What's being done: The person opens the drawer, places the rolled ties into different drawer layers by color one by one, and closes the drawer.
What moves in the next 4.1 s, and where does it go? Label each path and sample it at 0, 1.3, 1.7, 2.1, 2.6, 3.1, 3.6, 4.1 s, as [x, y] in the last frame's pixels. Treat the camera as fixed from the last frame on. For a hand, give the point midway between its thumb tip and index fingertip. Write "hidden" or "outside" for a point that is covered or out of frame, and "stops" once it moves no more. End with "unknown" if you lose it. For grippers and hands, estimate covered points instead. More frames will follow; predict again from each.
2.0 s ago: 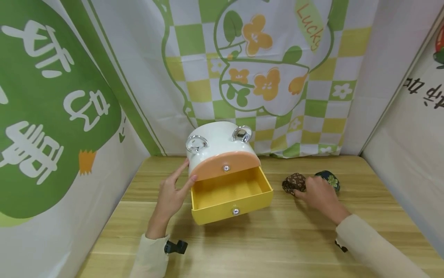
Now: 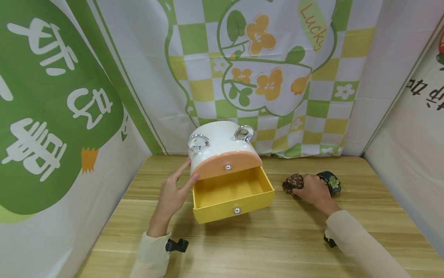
brown patterned rolled tie: [294, 184] [294, 182] [294, 179] [295, 175] [295, 168] [295, 165] [292, 161] [285, 154]
right hand: [290, 189] [290, 187] [290, 184] [291, 181] [291, 167] [291, 166] [288, 164] [282, 156]

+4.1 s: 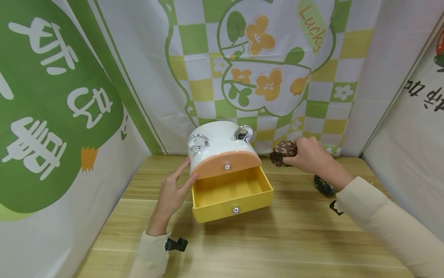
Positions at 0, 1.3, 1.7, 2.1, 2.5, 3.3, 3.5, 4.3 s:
brown patterned rolled tie: [284, 154] [255, 165] [249, 171] [242, 177] [237, 182] [233, 186] stops
right hand: [281, 156] [256, 168] [249, 173] [241, 178] [237, 184] [234, 188] stops

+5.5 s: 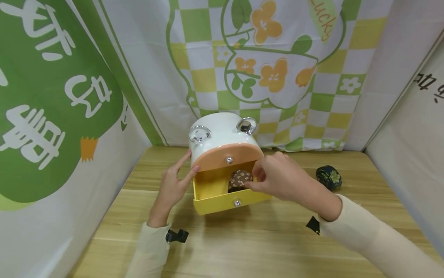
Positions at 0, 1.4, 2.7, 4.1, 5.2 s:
yellow drawer: [233, 189] [234, 189] [232, 181] [229, 173] [229, 174]
right hand: [244, 184] [232, 208] [230, 194] [226, 179] [226, 191]

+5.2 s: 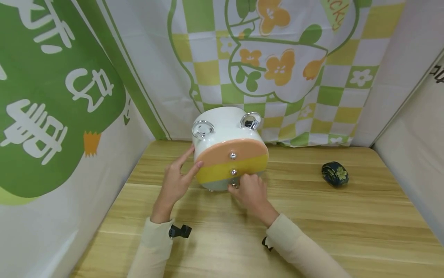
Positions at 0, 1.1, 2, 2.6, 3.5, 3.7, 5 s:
gray-green drawer: [228, 185] [229, 185] [233, 186] [234, 188] [235, 191] [235, 191] [236, 195]
right hand: [230, 187] [230, 190] [232, 198] [233, 201] [234, 205] [234, 207] [235, 212]

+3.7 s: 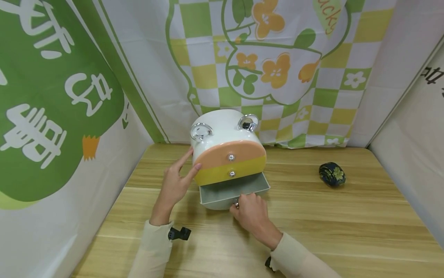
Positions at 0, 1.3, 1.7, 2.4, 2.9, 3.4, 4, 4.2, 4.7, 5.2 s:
right hand: [233, 208] [234, 213] [234, 213] [243, 214] [282, 204] [334, 194] [326, 175] stops

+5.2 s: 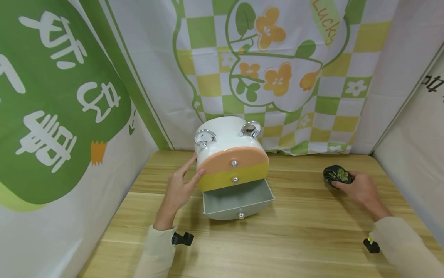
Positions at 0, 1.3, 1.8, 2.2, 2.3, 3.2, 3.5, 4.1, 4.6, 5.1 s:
navy floral rolled tie: [337, 176] [318, 177] [299, 178] [280, 181] [276, 181] [254, 187] [250, 190] [243, 194] [241, 195] [240, 196]
right hand: [329, 178] [312, 175] [294, 177] [275, 178] [272, 179] [248, 184] [243, 187] [237, 191] [235, 193] [235, 195]

